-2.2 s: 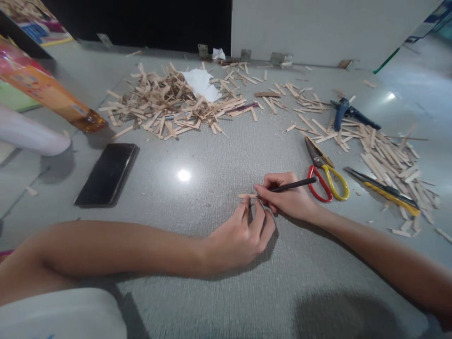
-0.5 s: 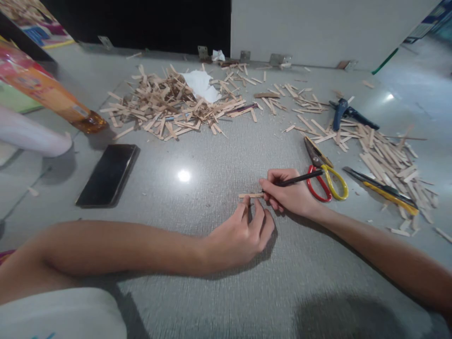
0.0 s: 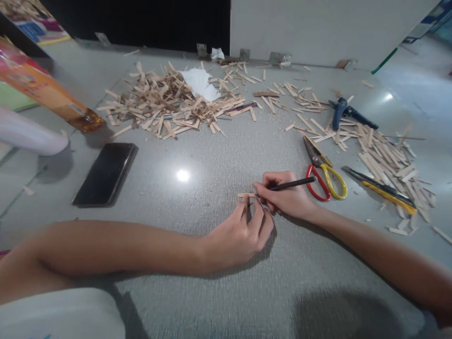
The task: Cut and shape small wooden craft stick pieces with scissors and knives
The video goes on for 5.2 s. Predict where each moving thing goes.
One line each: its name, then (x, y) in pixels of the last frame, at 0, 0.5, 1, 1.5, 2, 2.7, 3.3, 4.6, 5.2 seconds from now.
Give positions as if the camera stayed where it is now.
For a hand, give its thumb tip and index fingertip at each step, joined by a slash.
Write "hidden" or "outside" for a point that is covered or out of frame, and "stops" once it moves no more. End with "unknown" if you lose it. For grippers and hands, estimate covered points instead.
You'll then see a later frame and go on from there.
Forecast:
right hand: (246, 185)/(265, 198) (246, 185)/(267, 198) (245, 186)/(268, 199) (246, 184)/(265, 197) (247, 186)/(267, 197) (250, 184)/(269, 200) (249, 184)/(270, 198) (253, 186)/(271, 197) (257, 188)/(271, 197)

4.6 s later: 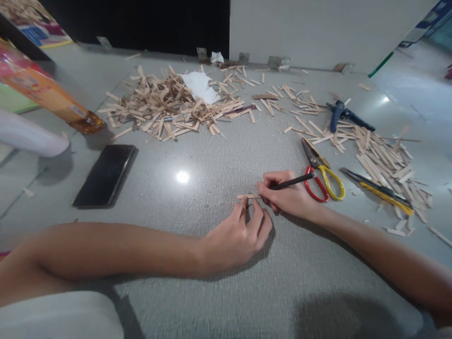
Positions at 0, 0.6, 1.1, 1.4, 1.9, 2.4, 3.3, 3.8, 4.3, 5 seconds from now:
black pen: (292, 182) (291, 181) (292, 181) (292, 181) (295, 180) (310, 187) (256, 150) stops
small wooden craft stick: (251, 196) (251, 196) (252, 196) (251, 197) (252, 196) (259, 195) (268, 204) (260, 198) (258, 194) (261, 202)
slim gold and black craft knife: (317, 155) (317, 155) (317, 155) (317, 155) (317, 155) hidden hidden (317, 122) (322, 132) (320, 141)
left hand: (259, 228)/(263, 207) (259, 229)/(263, 207) (258, 229)/(263, 208) (259, 229)/(263, 208) (259, 230)/(261, 209) (262, 229)/(261, 211) (262, 229)/(266, 206) (263, 229)/(264, 203) (259, 226)/(262, 202) (262, 234)/(275, 221)
right hand: (252, 187)/(270, 198) (256, 190)/(270, 199) (257, 189)/(270, 199) (257, 190)/(270, 200) (252, 188)/(270, 198) (258, 172)/(266, 177) (293, 156)/(286, 157) (319, 132)/(313, 137) (311, 137)/(313, 156) (304, 142)/(300, 139)

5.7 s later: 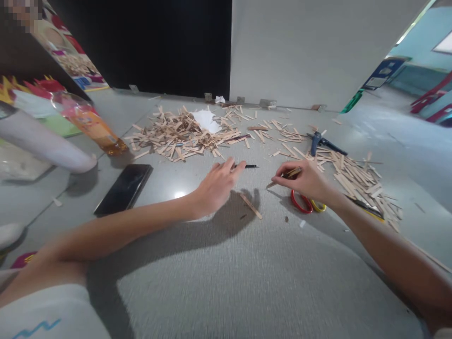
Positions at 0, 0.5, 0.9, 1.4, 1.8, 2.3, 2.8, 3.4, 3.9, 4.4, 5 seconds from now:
slim gold and black craft knife: (285, 176) (285, 178) (273, 195) (282, 199) (286, 196) (281, 196) (284, 203) (258, 220) (254, 222) (262, 202) (272, 182)
left hand: (225, 176)/(242, 166) (232, 172)/(246, 166) (256, 193)/(237, 190) (261, 204)/(242, 190) (250, 222)/(255, 214) (254, 224)/(255, 209) (241, 181)/(244, 183) (259, 195)/(254, 204) (256, 182)/(254, 193) (245, 180)/(240, 193) (242, 201)/(239, 204)
right hand: (270, 179)/(275, 184) (264, 177)/(266, 185) (258, 189)/(253, 189) (260, 187)/(259, 192) (254, 192)/(262, 200) (251, 194)/(263, 207) (261, 189)/(257, 199) (235, 221)/(238, 213) (234, 209)/(246, 210) (264, 188)/(256, 190) (284, 178)/(283, 182)

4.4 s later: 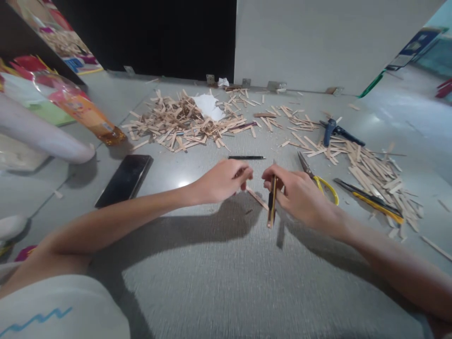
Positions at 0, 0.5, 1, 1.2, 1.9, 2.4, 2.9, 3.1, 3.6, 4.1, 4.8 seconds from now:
small wooden craft stick: (257, 198) (262, 197) (266, 256) (258, 245) (223, 167) (242, 169) (255, 224) (237, 219) (220, 161) (235, 176) (260, 202)
slim gold and black craft knife: (272, 200) (281, 176) (290, 169) (290, 170) (290, 170) (284, 170) (271, 184) (269, 181) (269, 179) (268, 178) (314, 163)
left hand: (252, 173)/(246, 187) (247, 195)/(244, 198) (226, 266)/(241, 261) (221, 257)/(232, 262) (206, 179)/(203, 175) (220, 178)/(222, 183) (218, 231)/(228, 233) (205, 229)/(211, 236) (213, 171)/(210, 177) (212, 151)/(209, 160) (241, 206)/(241, 210)
right hand: (272, 183)/(263, 184) (294, 172)/(292, 176) (300, 166)/(297, 169) (300, 166)/(298, 170) (300, 166)/(298, 169) (294, 166)/(294, 170) (280, 174)/(279, 176) (275, 171)/(276, 173) (276, 171)/(277, 172) (276, 170)/(276, 173) (287, 150)/(270, 157)

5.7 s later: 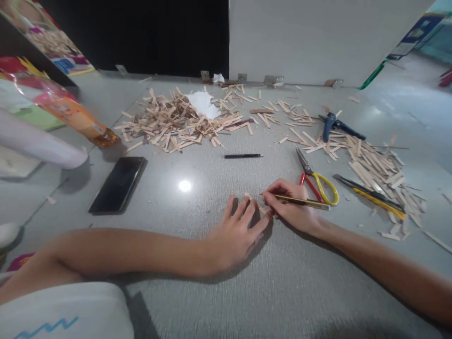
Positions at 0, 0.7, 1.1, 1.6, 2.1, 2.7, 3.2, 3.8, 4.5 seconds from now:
slim gold and black craft knife: (298, 201) (297, 198) (295, 198) (294, 199) (294, 200) (293, 207) (294, 210) (295, 212) (297, 213)
left hand: (258, 232)/(267, 214) (257, 224)/(268, 204) (257, 222)/(267, 203) (257, 221)/(266, 203) (258, 222)/(265, 203) (255, 222)/(265, 203) (252, 219)/(264, 204) stops
right hand: (258, 194)/(266, 200) (260, 187)/(270, 202) (259, 186)/(269, 202) (260, 187)/(270, 202) (259, 188)/(269, 202) (260, 189)/(276, 205) (261, 190)/(275, 207) (261, 192)/(276, 209) (265, 195)/(278, 211)

